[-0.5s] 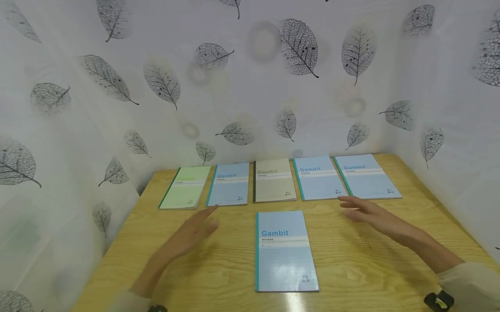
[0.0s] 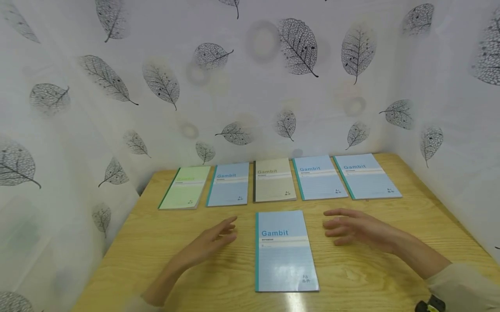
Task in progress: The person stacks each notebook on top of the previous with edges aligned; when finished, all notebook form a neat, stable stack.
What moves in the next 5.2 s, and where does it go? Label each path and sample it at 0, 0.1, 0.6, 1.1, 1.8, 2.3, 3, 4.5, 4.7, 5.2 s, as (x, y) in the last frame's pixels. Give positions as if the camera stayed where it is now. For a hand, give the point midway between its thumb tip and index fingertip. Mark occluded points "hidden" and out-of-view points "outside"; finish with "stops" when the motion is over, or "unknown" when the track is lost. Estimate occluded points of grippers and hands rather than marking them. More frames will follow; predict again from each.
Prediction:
light blue Gambit notebook: (284, 248) (284, 248) (284, 248) (284, 248) (284, 247) (284, 245) (282, 231) (277, 204) (277, 203) (276, 199)
left hand: (234, 226) (238, 227) (244, 234) (252, 233) (259, 239) (256, 240) (258, 228) (255, 214) (253, 213) (253, 217)
right hand: (331, 217) (329, 219) (321, 224) (318, 224) (317, 225) (317, 225) (310, 230) (300, 212) (301, 210) (299, 215)

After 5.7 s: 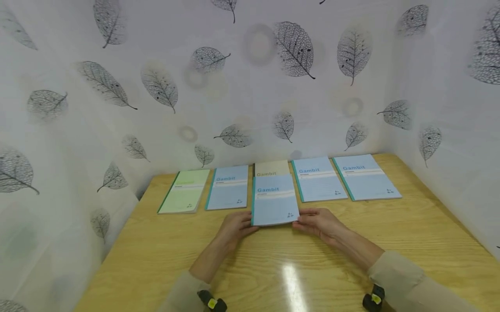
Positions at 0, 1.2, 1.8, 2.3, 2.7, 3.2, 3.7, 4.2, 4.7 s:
light blue Gambit notebook: (275, 199) (274, 188) (275, 187) (273, 184) (274, 182) stops
left hand: (253, 216) (248, 204) (249, 208) (249, 205) (250, 202) (252, 199) (254, 199) (253, 200) (247, 204)
right hand: (299, 216) (301, 207) (301, 207) (299, 204) (298, 200) (297, 198) (297, 198) (297, 198) (289, 199)

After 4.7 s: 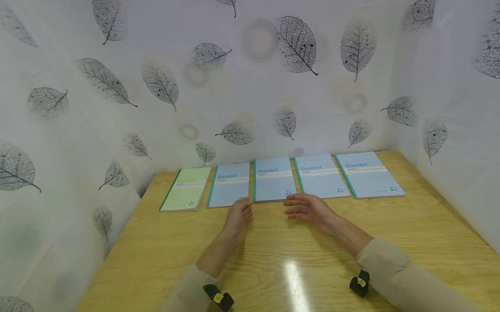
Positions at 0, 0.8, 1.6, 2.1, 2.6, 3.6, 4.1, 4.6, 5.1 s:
light blue Gambit notebook: (230, 184) (230, 184) (230, 184) (231, 184) (227, 186) (224, 187) (226, 187) (244, 185) (262, 185)
left hand: (248, 202) (212, 191) (210, 185) (210, 182) (207, 185) (204, 183) (202, 187) (218, 192) (237, 193)
right hand: (291, 197) (260, 188) (243, 186) (239, 190) (238, 192) (242, 194) (247, 194) (265, 193) (282, 191)

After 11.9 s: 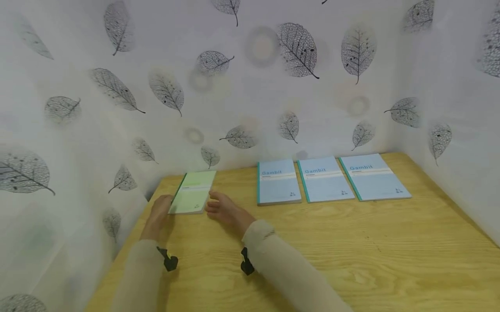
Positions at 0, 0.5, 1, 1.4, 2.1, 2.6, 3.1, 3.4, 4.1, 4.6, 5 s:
light green Gambit notebook: (193, 192) (193, 193) (195, 191) (199, 186) (211, 173) (231, 174) (256, 171) (268, 172) (278, 179) stops
right hand: (210, 195) (211, 196) (216, 195) (218, 193) (229, 180) (250, 181) (275, 175) (287, 176) (297, 182) stops

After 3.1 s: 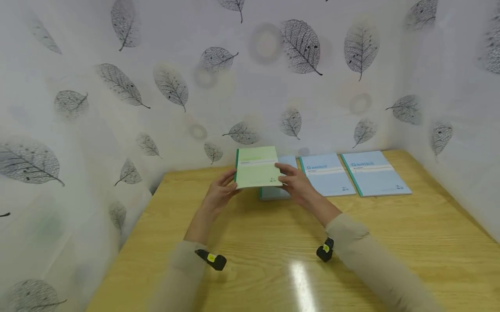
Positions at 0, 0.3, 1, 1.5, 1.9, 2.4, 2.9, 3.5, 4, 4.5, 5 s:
light green Gambit notebook: (259, 166) (270, 167) (281, 174) stops
left hand: (235, 177) (248, 178) (260, 184) (259, 187) (258, 186) (258, 184) (259, 183) (259, 182) (259, 182) (277, 175) (307, 171)
right hand: (277, 170) (289, 172) (299, 178) (299, 179) (298, 178) (297, 176) (297, 175) (296, 174) (300, 173) (321, 171) (340, 165)

